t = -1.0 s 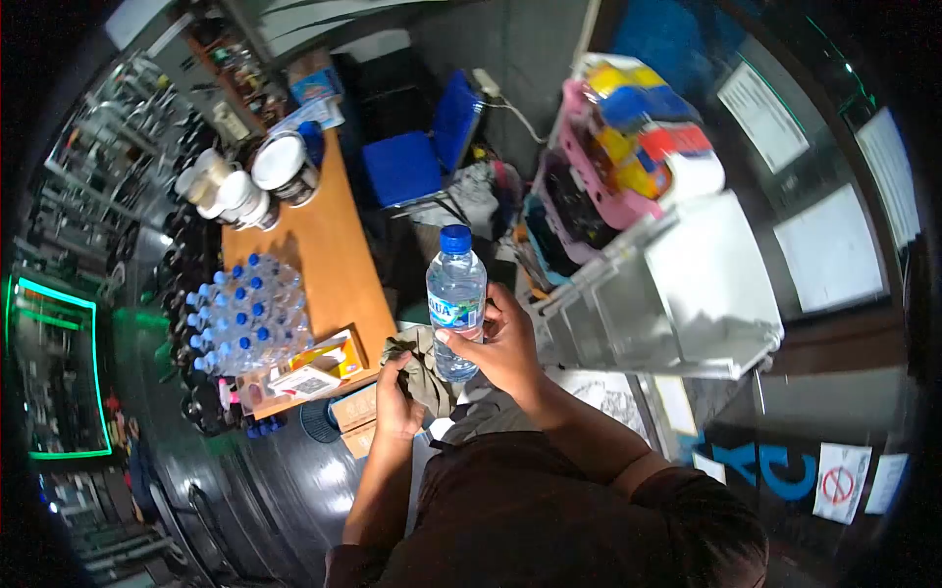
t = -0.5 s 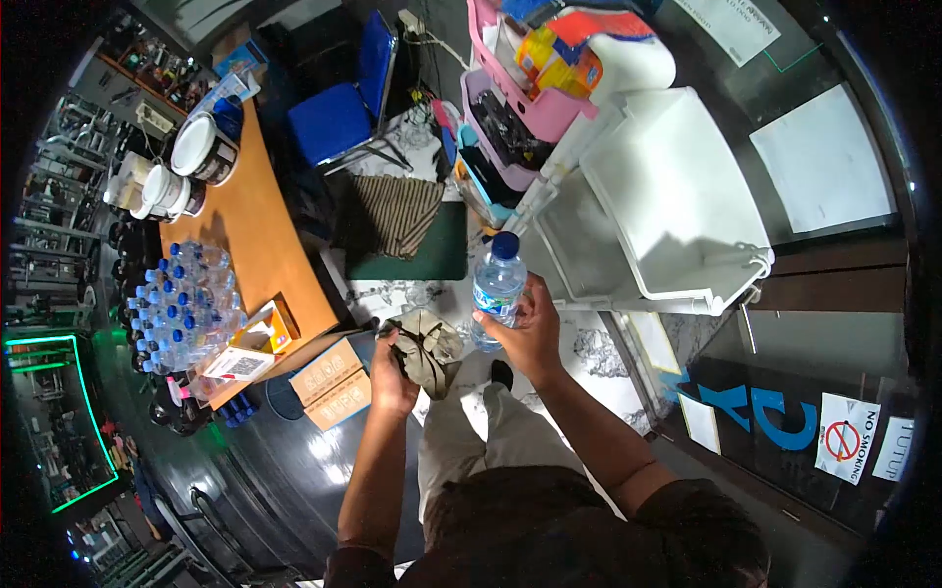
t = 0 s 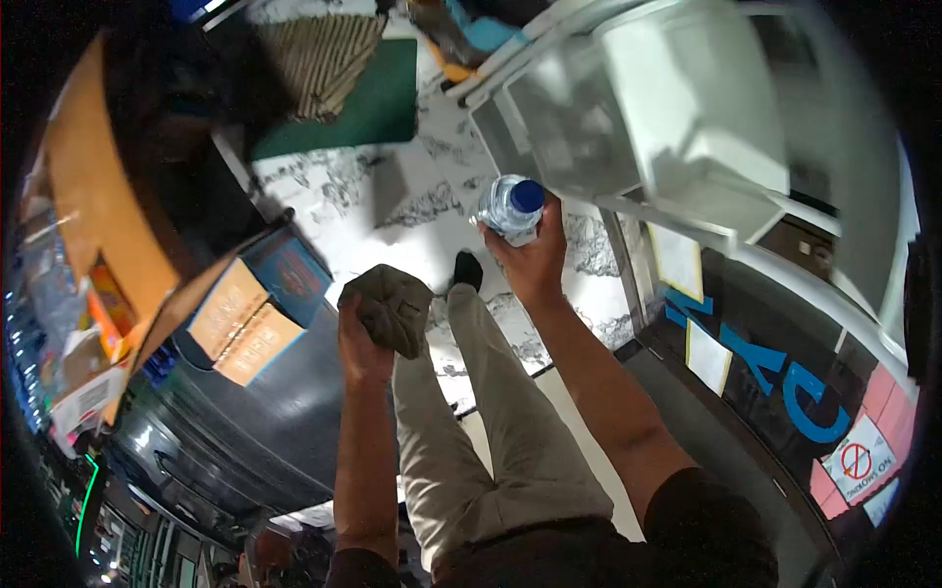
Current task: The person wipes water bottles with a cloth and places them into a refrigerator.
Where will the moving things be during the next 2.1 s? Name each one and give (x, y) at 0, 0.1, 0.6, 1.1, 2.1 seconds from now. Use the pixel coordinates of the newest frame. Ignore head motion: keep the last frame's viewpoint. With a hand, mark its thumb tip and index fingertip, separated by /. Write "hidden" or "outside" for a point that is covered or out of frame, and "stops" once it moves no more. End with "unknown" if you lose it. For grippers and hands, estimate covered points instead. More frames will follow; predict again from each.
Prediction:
clear water bottle with blue cap: (509, 207) (496, 208) (493, 180) (552, 139) (554, 142)
crumpled olive cloth: (390, 307) (393, 300) (403, 286) (416, 276) (405, 280)
left hand: (354, 289)/(371, 270) (361, 286)/(377, 270) (381, 275)/(389, 267) (397, 266)/(403, 260) (383, 271)/(391, 265)
right hand: (482, 223)/(523, 181) (471, 220)/(504, 185) (472, 186)/(505, 169) (543, 171)/(537, 142) (534, 164)/(539, 156)

